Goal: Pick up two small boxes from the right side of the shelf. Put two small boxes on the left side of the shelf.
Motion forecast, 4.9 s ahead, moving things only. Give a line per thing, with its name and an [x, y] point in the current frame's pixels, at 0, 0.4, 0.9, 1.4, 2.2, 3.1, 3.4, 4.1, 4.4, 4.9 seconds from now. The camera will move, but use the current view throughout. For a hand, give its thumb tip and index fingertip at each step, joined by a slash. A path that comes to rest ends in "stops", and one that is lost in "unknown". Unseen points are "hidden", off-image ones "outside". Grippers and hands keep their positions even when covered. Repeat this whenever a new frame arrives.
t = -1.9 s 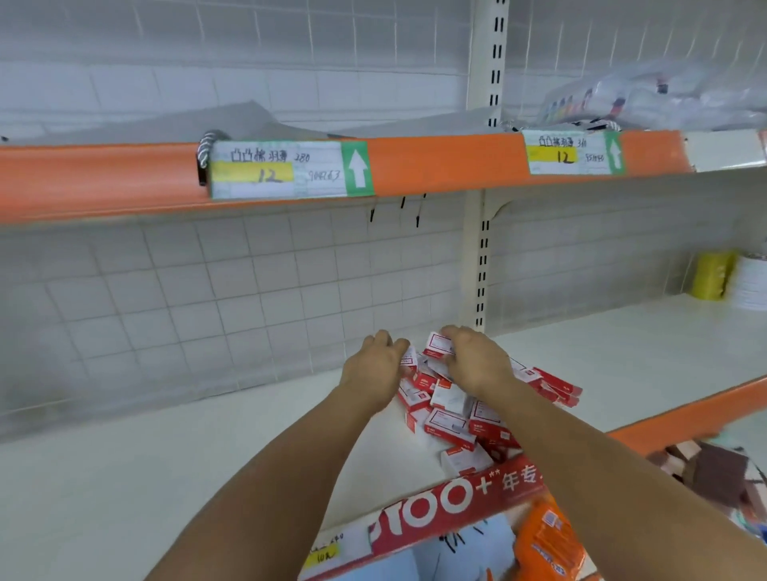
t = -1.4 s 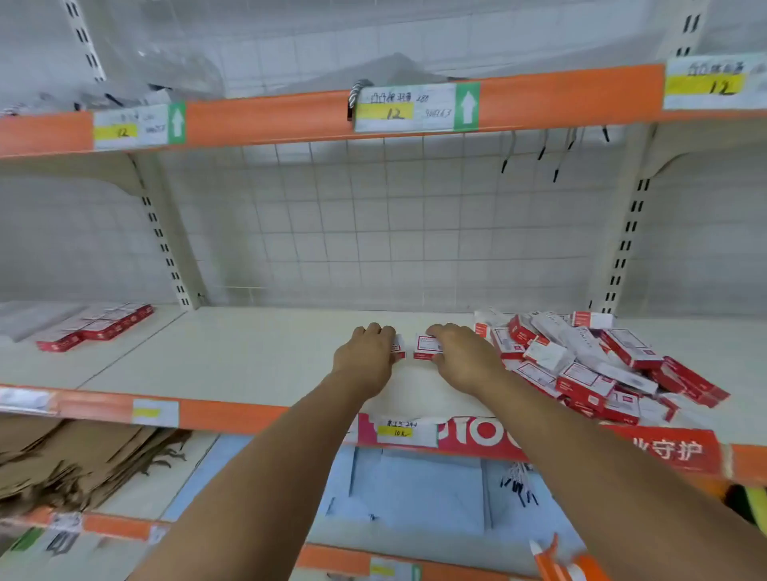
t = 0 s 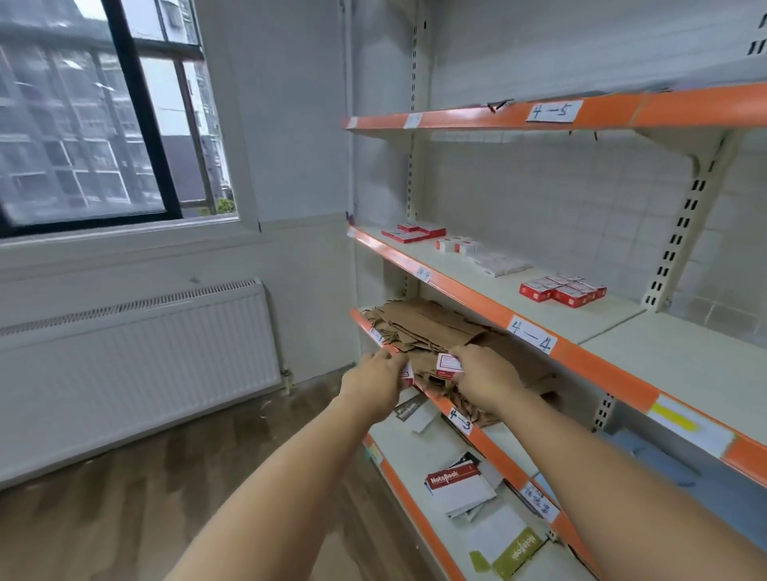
flat red and white box: [406, 374] [378, 321] [359, 287] [350, 258] [390, 230] [411, 225] [409, 229] [419, 232] stops
flat red and white box: [448, 367] [409, 317] [394, 277] [392, 247] [413, 252] [422, 258] stops
left hand: [401, 375]/[404, 354] [375, 326]/[377, 304] [356, 283]/[360, 274] [347, 250]/[353, 246] [389, 228]/[395, 215] [397, 226]/[408, 219] [401, 224]/[411, 217] [408, 217]/[413, 219] [404, 225]/[414, 223] [404, 225]/[414, 221]
right hand: [453, 371]/[447, 356] [414, 317]/[409, 306] [395, 277]/[394, 269] [387, 246]/[393, 236] [397, 231]/[409, 223] [418, 221]/[420, 226] [411, 217]/[413, 221] [415, 230]/[426, 223] [418, 232]/[427, 225] [424, 229]/[428, 227]

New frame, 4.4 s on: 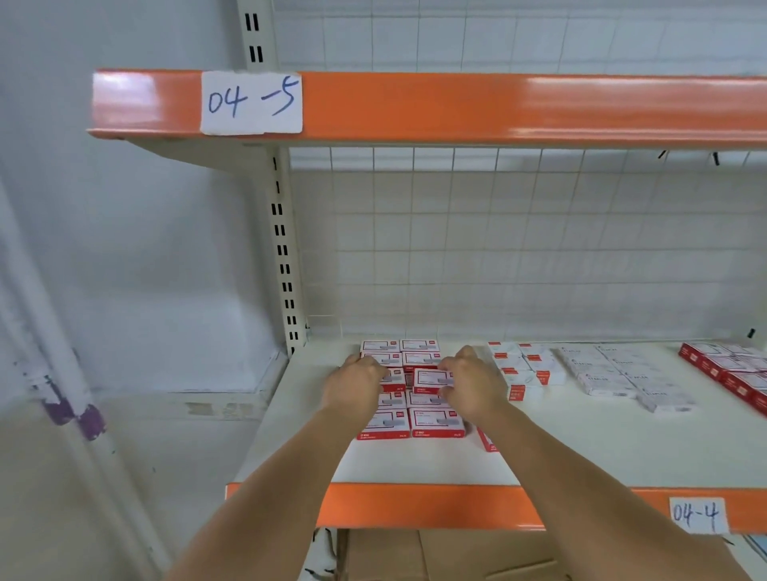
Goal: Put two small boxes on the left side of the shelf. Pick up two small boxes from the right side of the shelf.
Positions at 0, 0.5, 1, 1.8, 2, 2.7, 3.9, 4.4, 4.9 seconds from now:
flat red and white box: [488, 440] [488, 440] [498, 433] [384, 393] [388, 393] [390, 395] hidden hidden hidden
left hand: [373, 378]/[388, 361] [390, 380]/[394, 359] [429, 400]/[431, 378] [363, 391]/[368, 362] [370, 390]/[371, 365] [392, 425]/[383, 371] outside outside outside
right hand: [441, 382]/[436, 355] [466, 374]/[455, 362] [513, 449]/[499, 411] [416, 393]/[414, 371] [425, 397]/[423, 401] [427, 427]/[435, 376] outside outside outside

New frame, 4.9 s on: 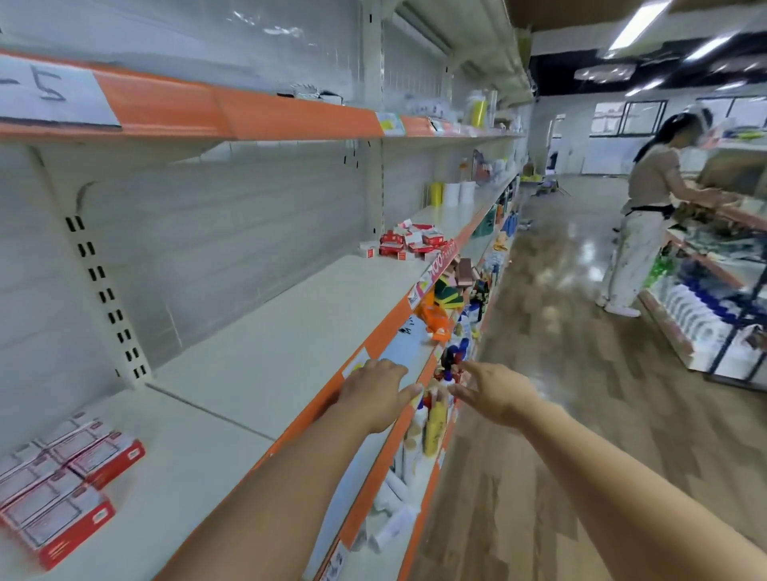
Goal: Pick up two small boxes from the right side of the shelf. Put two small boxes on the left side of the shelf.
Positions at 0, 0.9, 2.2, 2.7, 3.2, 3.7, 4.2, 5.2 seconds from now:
small white box with orange mark: hidden hidden [427, 229] [422, 260] [414, 310] [399, 404] outside hidden
thick red and white box: hidden hidden [431, 236] [425, 247] [401, 277] [379, 371] [311, 556] hidden
left hand: [418, 384]/[407, 369] [442, 267]/[434, 258] [422, 236]/[414, 223] [414, 253]/[403, 245] [389, 286]/[372, 278] [386, 427]/[360, 419] outside unknown
right hand: [447, 383]/[458, 363] [468, 261]/[468, 252] [432, 239]/[427, 226] [428, 250]/[417, 239] [405, 279]/[389, 270] [390, 373]/[365, 369] [326, 554]/[271, 570] unknown

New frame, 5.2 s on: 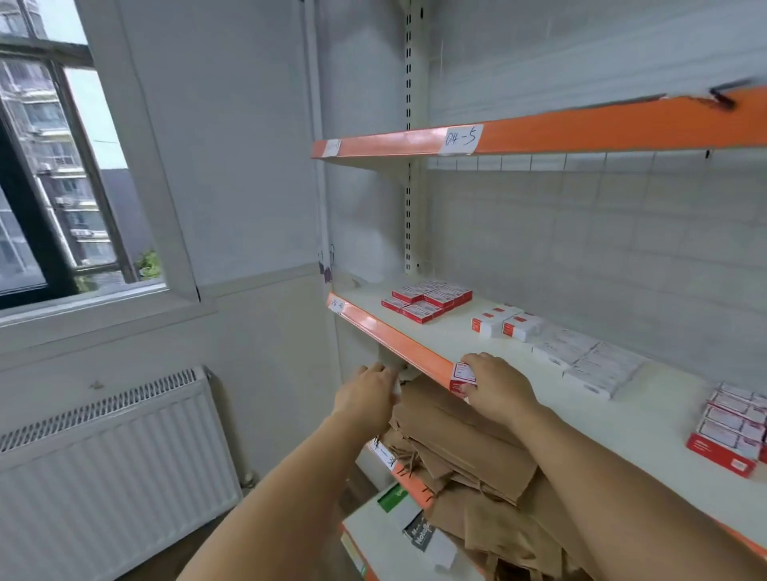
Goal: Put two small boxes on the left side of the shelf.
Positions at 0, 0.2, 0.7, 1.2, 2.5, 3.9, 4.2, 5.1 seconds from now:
small white box with orange mark: [406, 394] [384, 370] [447, 335] [460, 342] [479, 320] stops
thick red and white box: [464, 377] [457, 362] [489, 352] [490, 349] [489, 327] outside outside outside
left hand: [393, 384]/[396, 368] [384, 366]/[389, 350] [447, 333]/[453, 317] [458, 346]/[469, 318] [474, 329]/[489, 313] [666, 421]/[695, 404] [731, 461]/[753, 431] [727, 445]/[748, 435]
right hand: [461, 381]/[461, 358] [454, 365]/[458, 343] [485, 355]/[493, 336] [492, 352]/[499, 334] [489, 335]/[506, 324] outside outside outside

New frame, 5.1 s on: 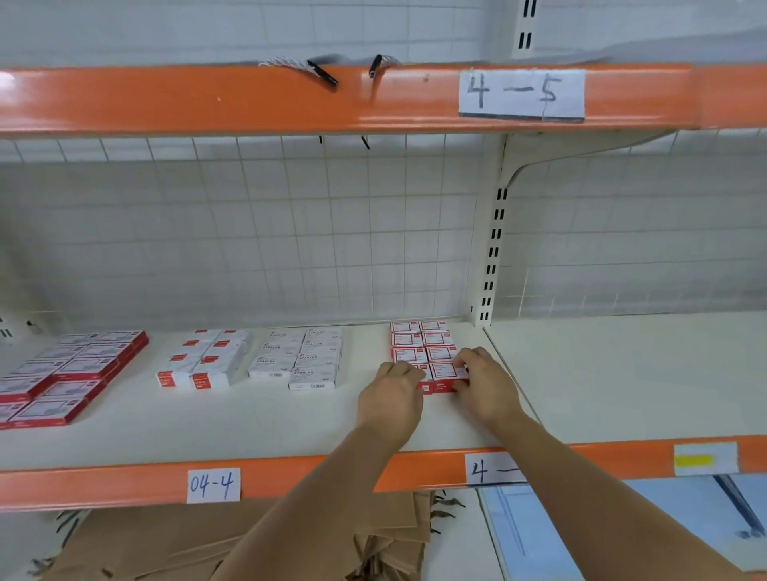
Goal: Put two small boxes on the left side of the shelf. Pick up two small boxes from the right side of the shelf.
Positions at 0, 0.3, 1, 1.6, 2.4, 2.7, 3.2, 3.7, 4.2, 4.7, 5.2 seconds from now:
left hand: [417, 380]/[422, 363] [453, 376]/[452, 352] outside outside outside outside outside outside outside outside outside
right hand: [458, 377]/[453, 362] [493, 383]/[504, 362] outside outside outside outside outside outside outside outside outside

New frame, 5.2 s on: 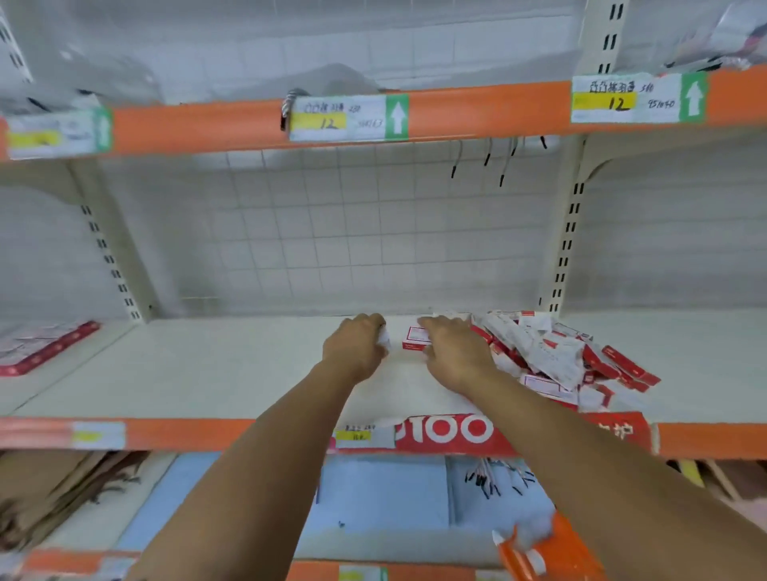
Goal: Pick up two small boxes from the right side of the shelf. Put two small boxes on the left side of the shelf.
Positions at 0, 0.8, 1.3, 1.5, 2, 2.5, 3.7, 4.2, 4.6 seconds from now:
small white box with orange mark: [382, 337] outside outside outside outside outside outside outside outside
flat red and white box: [417, 339] [34, 476] outside outside outside outside outside outside outside
left hand: [386, 339]/[384, 329] outside outside outside outside outside outside outside outside
right hand: [431, 342]/[422, 311] [61, 474]/[50, 448] outside outside outside outside outside outside outside

